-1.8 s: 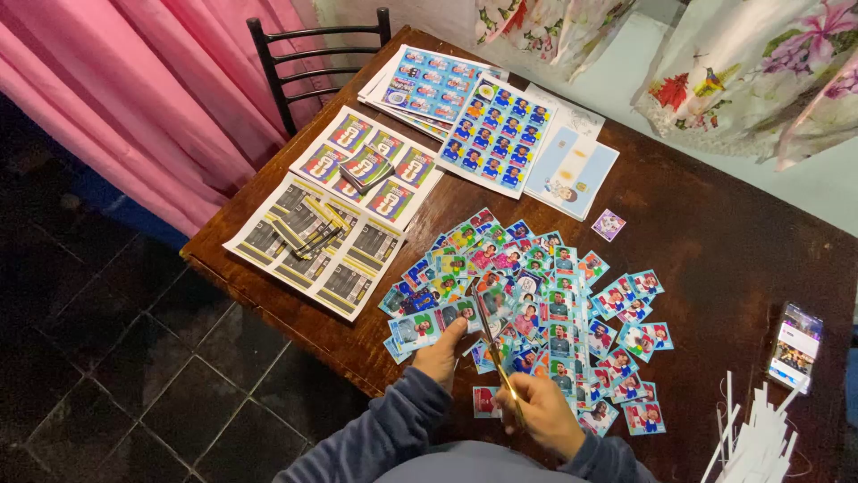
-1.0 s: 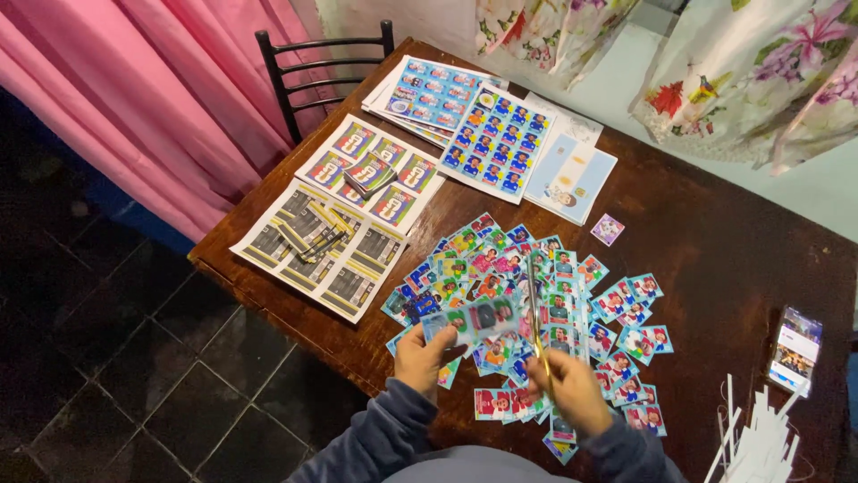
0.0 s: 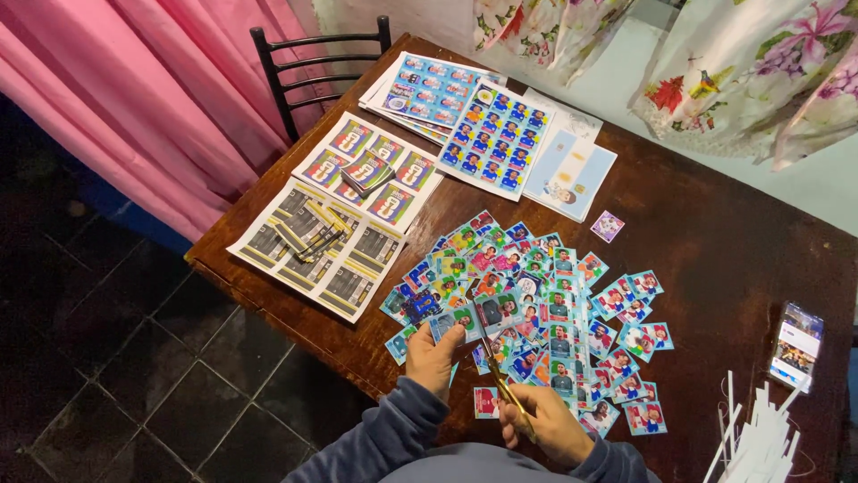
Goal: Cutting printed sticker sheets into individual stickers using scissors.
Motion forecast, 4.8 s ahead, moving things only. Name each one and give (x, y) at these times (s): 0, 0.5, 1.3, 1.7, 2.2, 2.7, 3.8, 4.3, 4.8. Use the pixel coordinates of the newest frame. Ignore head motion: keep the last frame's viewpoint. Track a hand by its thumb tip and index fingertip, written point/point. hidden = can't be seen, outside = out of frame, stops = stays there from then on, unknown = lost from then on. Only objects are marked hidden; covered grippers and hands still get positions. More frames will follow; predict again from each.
gold-handled scissors: (495, 368) (494, 367) (491, 363) (502, 311) (607, 331) (554, 330) (558, 323) (621, 277) (590, 307)
long teal sticker strip: (562, 345) (562, 345) (562, 345) (562, 345) (578, 346) (603, 317) (608, 342) (572, 382) (492, 356)
left hand: (459, 327)/(459, 317) (457, 325)/(457, 316) (456, 322)/(459, 316) (467, 374)/(465, 372) (462, 393)/(460, 391) (460, 402)/(457, 393) (495, 375)/(497, 359) (449, 390)/(446, 386) (466, 384)/(483, 359)
right hand: (503, 403)/(502, 417) (503, 401)/(504, 418) (498, 398)/(503, 415) (503, 327)/(510, 341) (577, 356)/(605, 372) (538, 372)/(578, 361) (526, 352)/(537, 348) (583, 320)/(591, 314) (548, 343)/(557, 339)

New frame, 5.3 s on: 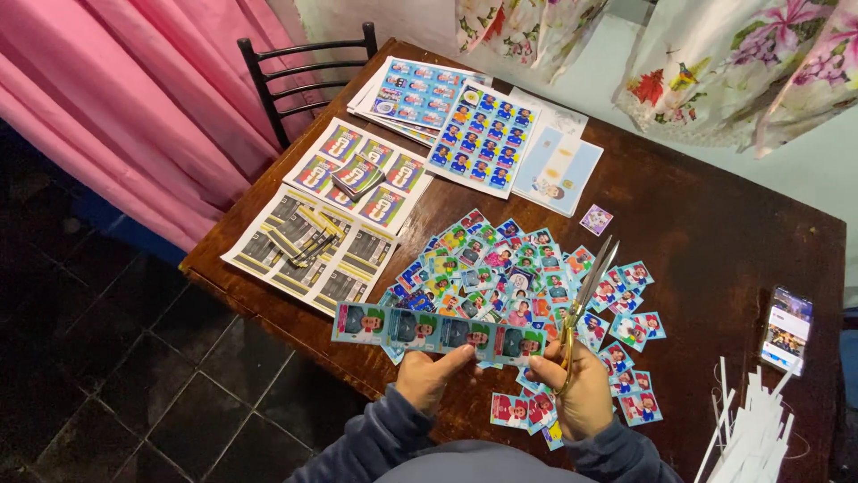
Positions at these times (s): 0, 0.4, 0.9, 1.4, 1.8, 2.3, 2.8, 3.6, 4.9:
gold-handled scissors: (572, 317) (571, 313) (531, 347) (566, 385) (627, 436) (667, 482) outside outside outside
long teal sticker strip: (440, 333) (437, 335) (455, 310) (624, 347) (854, 452) outside outside outside outside
left hand: (467, 350)/(470, 342) (464, 347)/(466, 349) (455, 321)/(443, 298) (534, 350)/(539, 307) (615, 395)/(632, 355) (669, 436)/(697, 394) (686, 448)/(711, 404) (700, 472)/(733, 423) outside/(770, 462)
right hand: (537, 361)/(546, 353) (541, 358)/(547, 352) (525, 388)/(523, 385) (567, 430)/(554, 421) (622, 477)/(596, 456) outside outside outside outside

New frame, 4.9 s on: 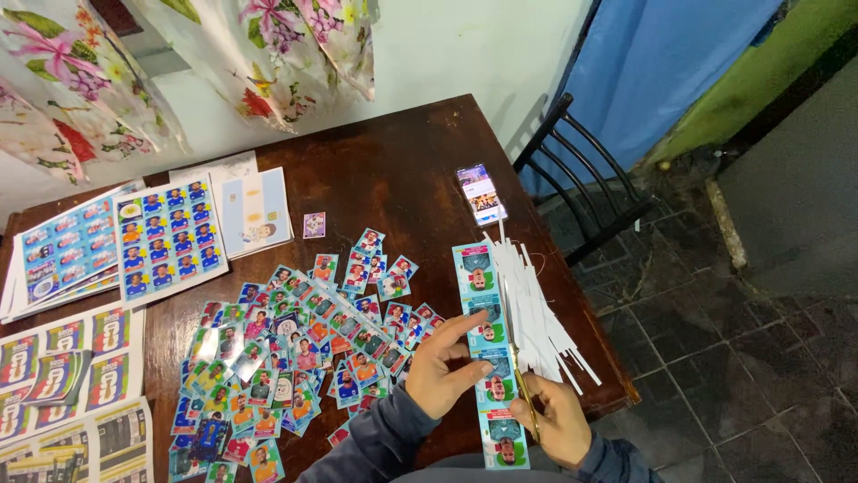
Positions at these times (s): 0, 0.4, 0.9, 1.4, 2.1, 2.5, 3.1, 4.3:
gold-handled scissors: (516, 366) (517, 369) (516, 370) (517, 369) (522, 360) (535, 321) (364, 413) (350, 420)
long teal sticker strip: (491, 356) (492, 358) (491, 357) (491, 357) (487, 356) (356, 322) (259, 440) (268, 437)
left hand: (489, 367)/(486, 314) (491, 369)/(489, 317) (489, 369)/(487, 318) (489, 368)/(487, 317) (486, 367)/(482, 315) (371, 335)/(369, 327) (274, 424)/(278, 413) (279, 424)/(302, 438)
right hand: (512, 401)/(506, 399) (508, 399)/(505, 397) (510, 400)/(505, 400) (510, 398)/(502, 394) (515, 388)/(512, 396) (534, 352)/(530, 369) (394, 447)/(410, 446) (364, 442)/(380, 451)

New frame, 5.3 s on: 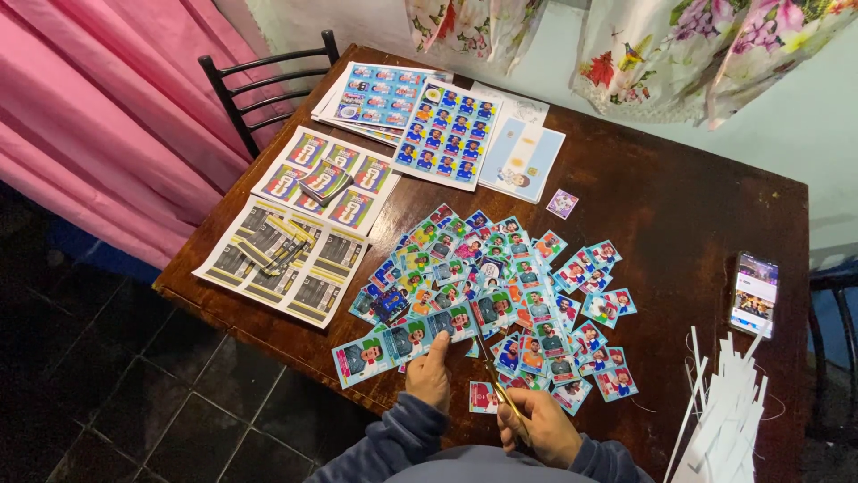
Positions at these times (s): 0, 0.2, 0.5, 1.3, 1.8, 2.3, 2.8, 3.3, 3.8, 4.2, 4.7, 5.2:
gold-handled scissors: (493, 376) (494, 376) (495, 376) (493, 375) (518, 315) (486, 382) (481, 367) stops
long teal sticker strip: (424, 334) (424, 334) (425, 334) (405, 343) (437, 341) (412, 321) (436, 329) (438, 329) (438, 329) (438, 328) (435, 331) (411, 341)
left hand: (439, 336)/(445, 364) (441, 335)/(447, 364) (441, 335)/(445, 366) (440, 333)/(453, 347) (461, 348)/(466, 338) (421, 329)/(420, 317) (442, 337)/(442, 325) (444, 338)/(444, 326) (445, 337)/(444, 329) (446, 337)/(445, 329) (444, 338)/(442, 325) (439, 337)/(435, 324)
right hand: (499, 403)/(501, 423) (500, 403)/(502, 421) (500, 405)/(501, 421) (493, 407)/(500, 420) (505, 342)/(506, 347) (494, 426)/(501, 428) (490, 397)/(490, 413) (490, 396)/(491, 413) (489, 396)/(492, 414) (488, 399)/(490, 414) (487, 403)/(493, 417) (481, 399)/(488, 415)

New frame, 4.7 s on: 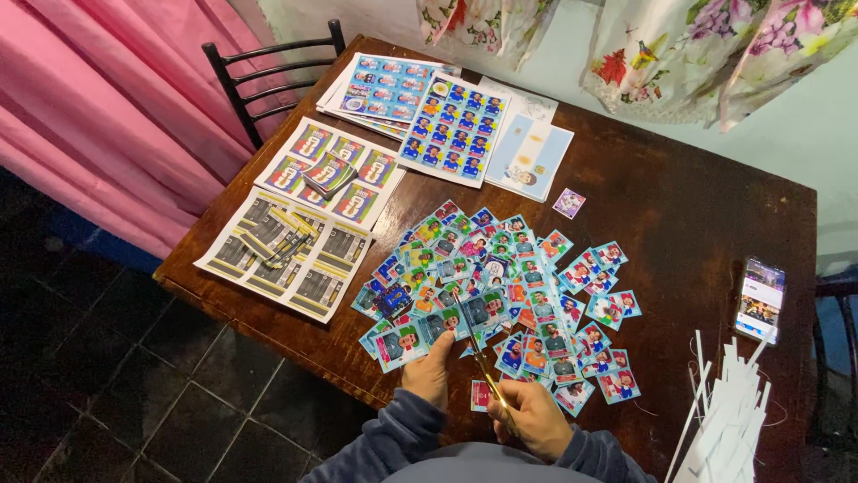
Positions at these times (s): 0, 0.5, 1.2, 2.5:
gold-handled scissors: (484, 365) (480, 362) (482, 364) (511, 371)
long teal sticker strip: (438, 327) (414, 337) (419, 337) (453, 330)
left hand: (448, 335)/(446, 322) (443, 334)/(439, 321) (447, 335)/(443, 320) (481, 333)/(484, 326)
right hand: (490, 402)/(495, 416) (484, 398)/(490, 414) (490, 401)/(493, 414) (511, 413)/(512, 423)

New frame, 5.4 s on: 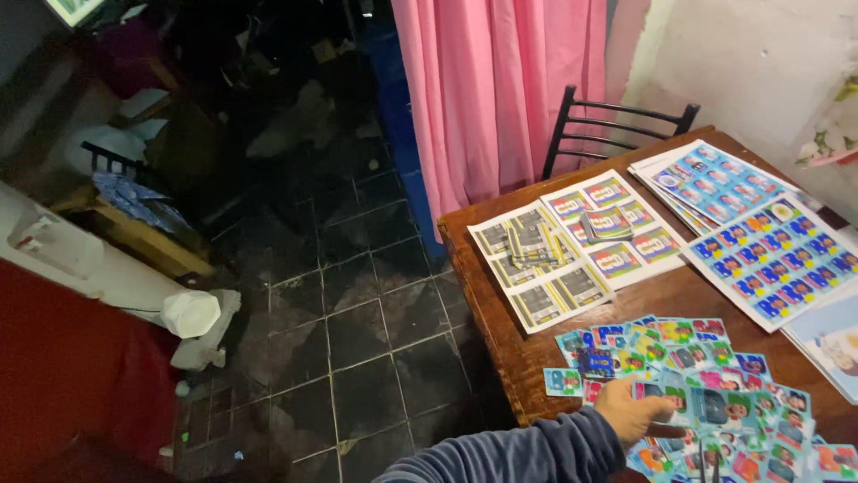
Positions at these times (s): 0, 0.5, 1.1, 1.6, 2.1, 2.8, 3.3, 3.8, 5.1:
long teal sticker strip: (690, 407) (671, 432) (685, 450) (683, 453) (683, 454) (622, 418) hidden hidden hidden
left hand: (668, 404)/(668, 390) (654, 430)/(654, 422) (669, 445)/(671, 438) (667, 450)/(669, 441) (666, 449)/(668, 439) (624, 418)/(627, 417) (584, 369)/(572, 349) (666, 437)/(690, 439) (690, 460)/(692, 456)

